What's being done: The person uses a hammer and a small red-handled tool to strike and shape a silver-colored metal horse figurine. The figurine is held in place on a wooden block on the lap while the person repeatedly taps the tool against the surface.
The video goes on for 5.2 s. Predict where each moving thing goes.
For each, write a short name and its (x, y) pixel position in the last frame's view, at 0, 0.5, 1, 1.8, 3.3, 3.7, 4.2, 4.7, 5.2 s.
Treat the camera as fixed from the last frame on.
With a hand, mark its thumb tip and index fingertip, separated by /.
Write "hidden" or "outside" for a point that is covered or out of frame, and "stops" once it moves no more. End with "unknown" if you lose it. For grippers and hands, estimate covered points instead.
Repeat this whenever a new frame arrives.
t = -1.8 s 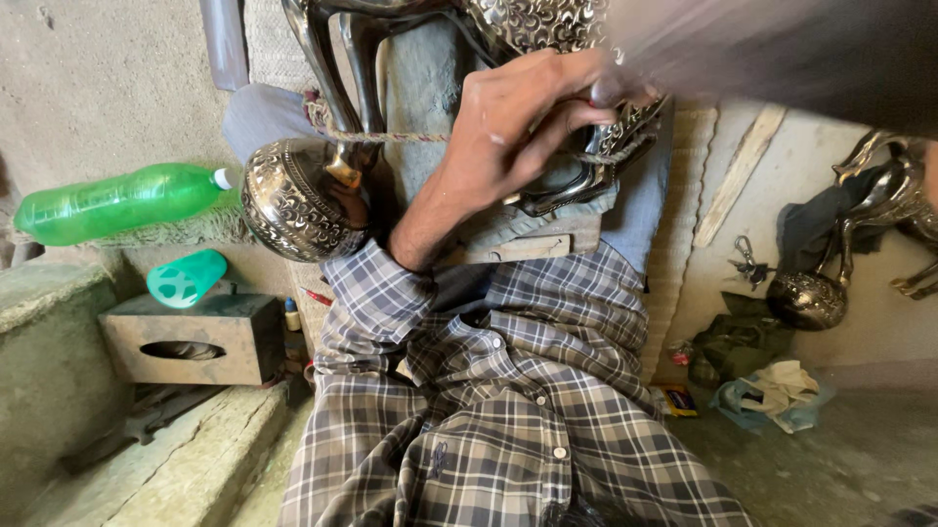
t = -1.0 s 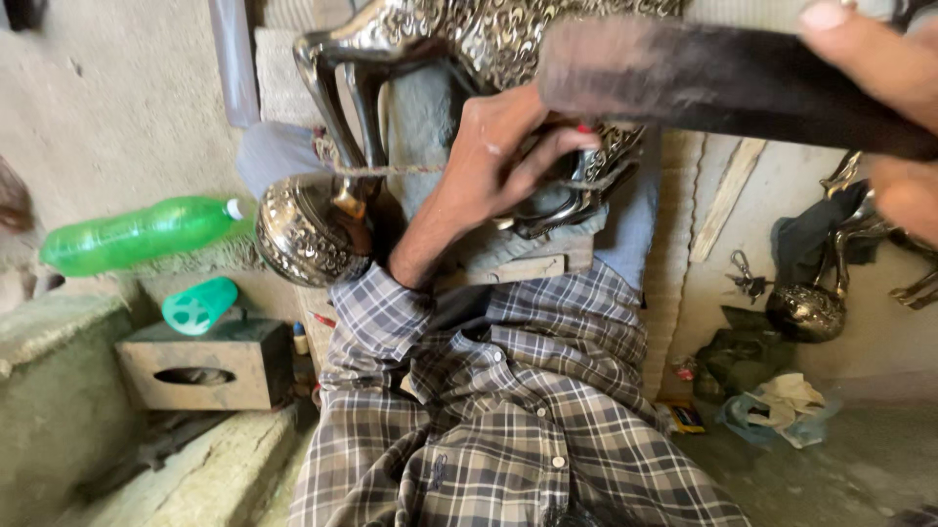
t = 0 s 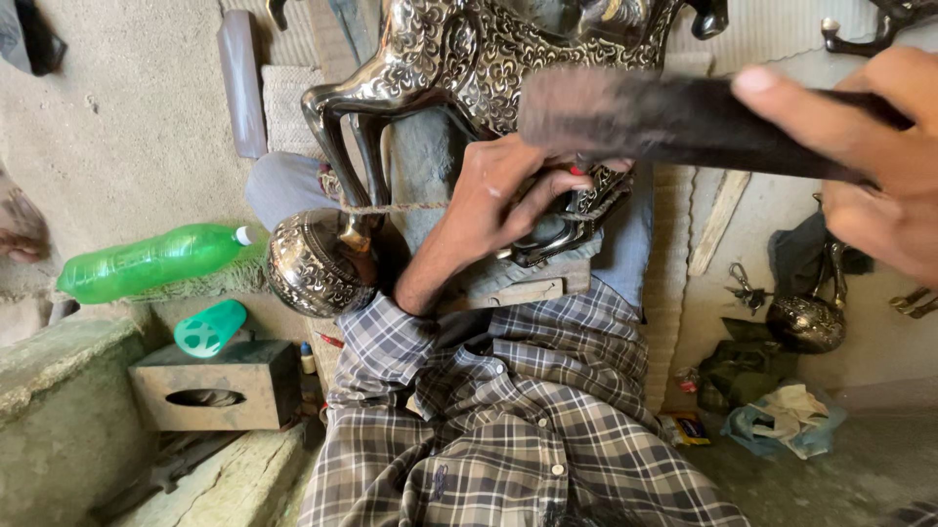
dark wooden mallet stick: (711, 123) (719, 121) (753, 99) (736, 130) (737, 151) (847, 114) (799, 131) (672, 109) (752, 79)
red-handled chisel: (576, 170) (584, 170) (584, 167) (586, 181) (592, 188) (598, 188) (596, 189) (516, 219) (566, 159)
left hand: (581, 185)/(590, 151) (589, 184)/(594, 135) (578, 183)/(582, 131) (587, 196)/(596, 147) (591, 201)/(606, 150) (592, 205)/(607, 160) (591, 206)/(608, 159) (525, 225)/(521, 206) (587, 172)/(581, 107)
right hand: (825, 154)/(783, 83) (857, 166)/(781, 93) (833, 185)/(833, 89) (854, 185)/(809, 114) (826, 197)/(825, 125) (827, 198)/(813, 136) (819, 201)/(799, 126) (608, 187)/(646, 143) (682, 83)/(768, 13)

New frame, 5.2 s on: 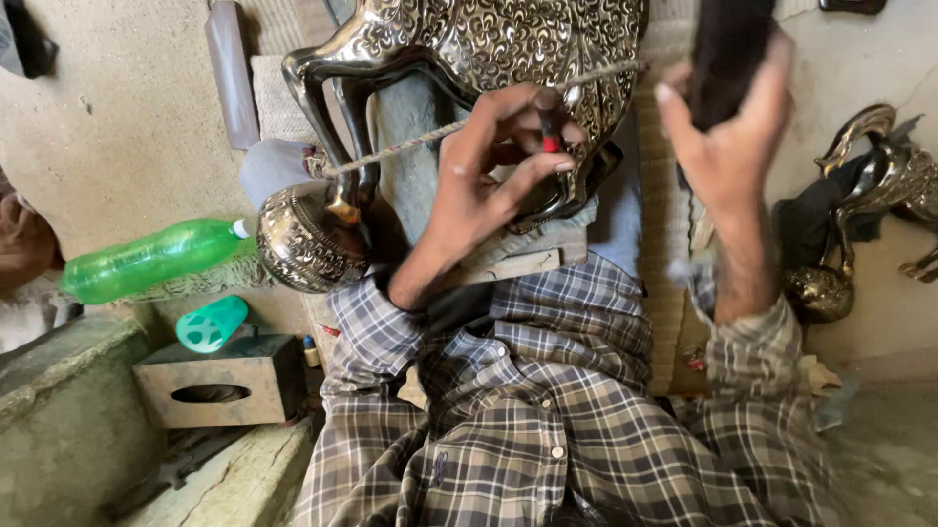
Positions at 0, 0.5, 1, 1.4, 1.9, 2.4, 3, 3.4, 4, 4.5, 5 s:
dark wooden mallet stick: (730, 51) (761, 119) (727, 145) (737, 129) (749, 136) (743, 160) (750, 169) (755, 175) (780, 163) (843, 174) (840, 180)
red-handled chisel: (550, 139) (558, 157) (569, 161) (577, 158) (583, 165) (587, 171) (592, 178) (597, 182) (605, 187) (607, 182) (608, 198)
left hand: (571, 151)/(561, 86) (569, 171)/(564, 112) (575, 171)/(582, 115) (586, 169)/(600, 117) (593, 176)/(607, 123) (600, 184)/(612, 135) (609, 188)/(613, 153) (614, 196)/(621, 159) (620, 199)/(636, 154) (617, 197)/(640, 150) (601, 202)/(633, 167)
right hand: (662, 60)/outside (644, 146)/(721, 63) (766, 172)/(770, 128) (831, 181)/(830, 120) (839, 191)/(837, 136) (830, 197)/(826, 146) (807, 191)/(801, 143) (791, 190)/(787, 145) (782, 187)/(777, 145) (816, 220)/(812, 184) (808, 218)/(805, 184)

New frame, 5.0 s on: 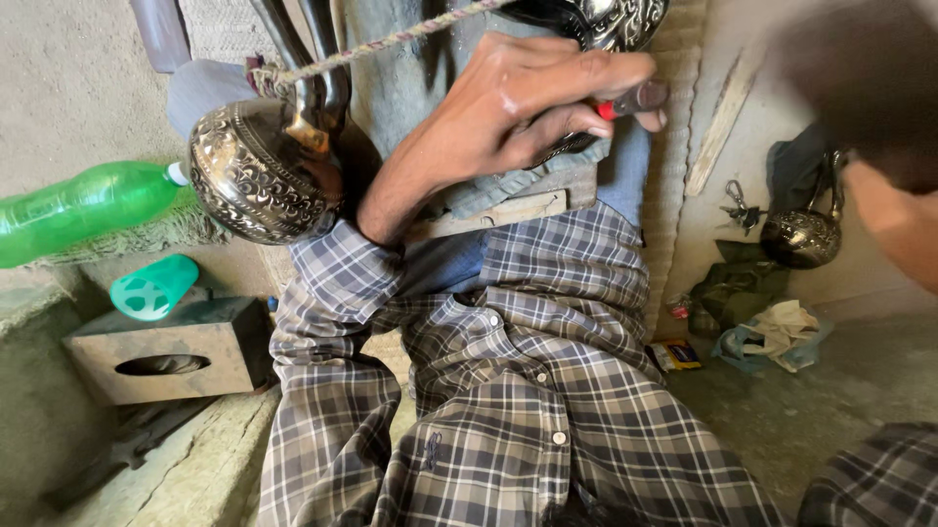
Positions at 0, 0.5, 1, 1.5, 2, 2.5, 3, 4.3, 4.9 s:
dark wooden mallet stick: (872, 88) (893, 118) (762, 125) (797, 121) (865, 143) (745, 167) (737, 161) (739, 193) (795, 216)
red-handled chisel: (611, 108) (613, 125) (609, 129) (610, 135) (608, 158) (603, 163) (600, 168) (582, 195) (579, 205)
left hand: (601, 116)/(646, 64) (595, 138)/(633, 93) (595, 148)/(638, 96) (594, 151)/(638, 103) (583, 162)/(641, 134) (568, 159)/(640, 132) (572, 166)/(639, 138) (571, 212)/(620, 174) (562, 210)/(617, 185)
right hand: (828, 136)/(831, 95) (801, 120)/(803, 82) (808, 143)/(783, 105) (804, 151)/(816, 98) (786, 186)/(799, 162) (784, 209)/(806, 181) (766, 185)/(798, 153) (705, 206)/(791, 147) (683, 213)/(712, 195)

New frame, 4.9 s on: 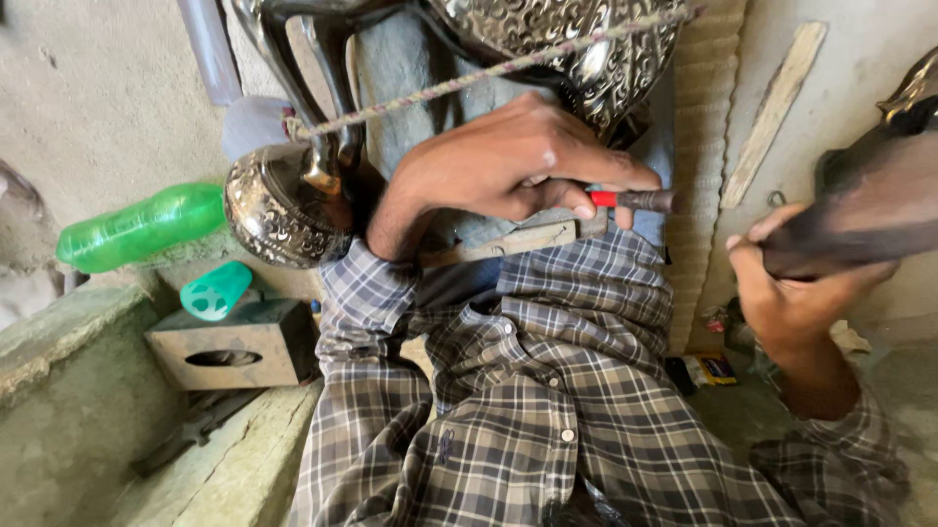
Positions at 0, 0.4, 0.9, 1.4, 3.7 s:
dark wooden mallet stick: (865, 212) (816, 197) (804, 222) (800, 226) hidden
red-handled chisel: (608, 199) (606, 199) (603, 206) (601, 210) (340, 168)
twisted rope: (488, 72) (488, 72) (488, 72) (488, 72) (526, 69)
left hand: (590, 205)/(650, 177) (588, 214)/(649, 180) (585, 220)/(649, 189) (585, 225)/(645, 193) (384, 135)/(357, 110)
right hand: (731, 208)/(763, 188) (706, 215)/(859, 158) (697, 215)/(854, 164) (694, 217)/(843, 165) unknown

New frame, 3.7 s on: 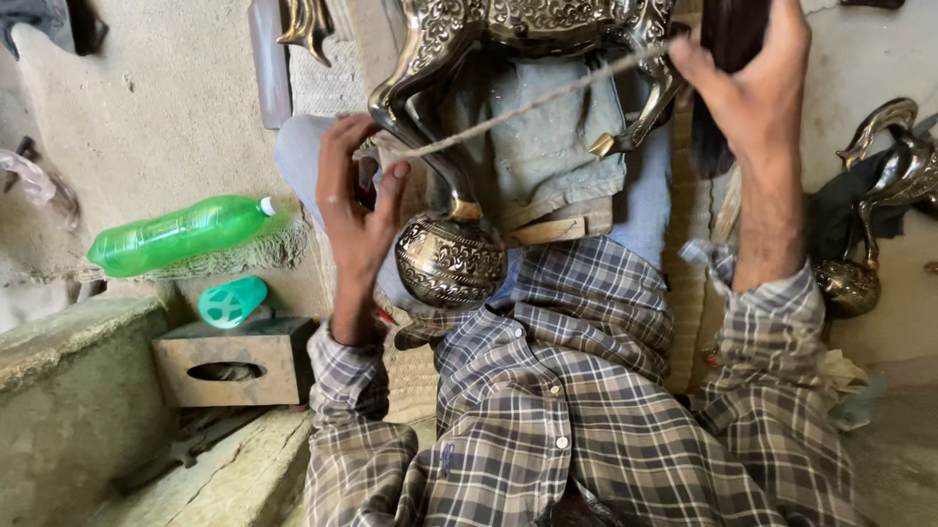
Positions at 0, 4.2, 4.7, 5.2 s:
dark wooden mallet stick: hidden (770, 89) (821, 98) (833, 82)
red-handled chisel: (365, 179) hidden hidden (603, 26)
twisted rope: (528, 105) (530, 156) stops

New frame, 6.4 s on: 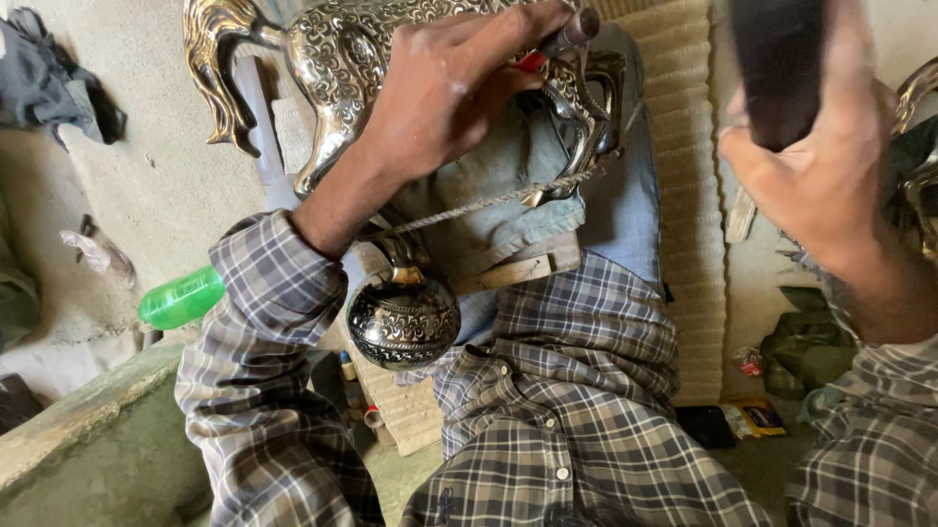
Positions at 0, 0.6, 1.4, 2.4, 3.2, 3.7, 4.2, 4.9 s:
dark wooden mallet stick: (780, 62) (750, 51) (737, 40) (755, 30) (758, 51) (759, 111) (827, 93) (814, 35)
red-handled chisel: (535, 60) (530, 55) (522, 57) (518, 59) (494, 27) (517, 19) (537, 51) (536, 57)
left hand: (522, 53)/(560, 8) (532, 45)/outside (515, 48)/(557, 2) (502, 61)/(538, 18) (505, 26)/outside (541, 20)/outside (528, 58)/outside (524, 60)/outside
right hand: (749, 100)/outside (732, 99)/outside (739, 94)/outside (725, 70)/outside (690, 104)/outside (624, 153)/(704, 82) (681, 153)/(801, 77) (748, 105)/(824, 24)

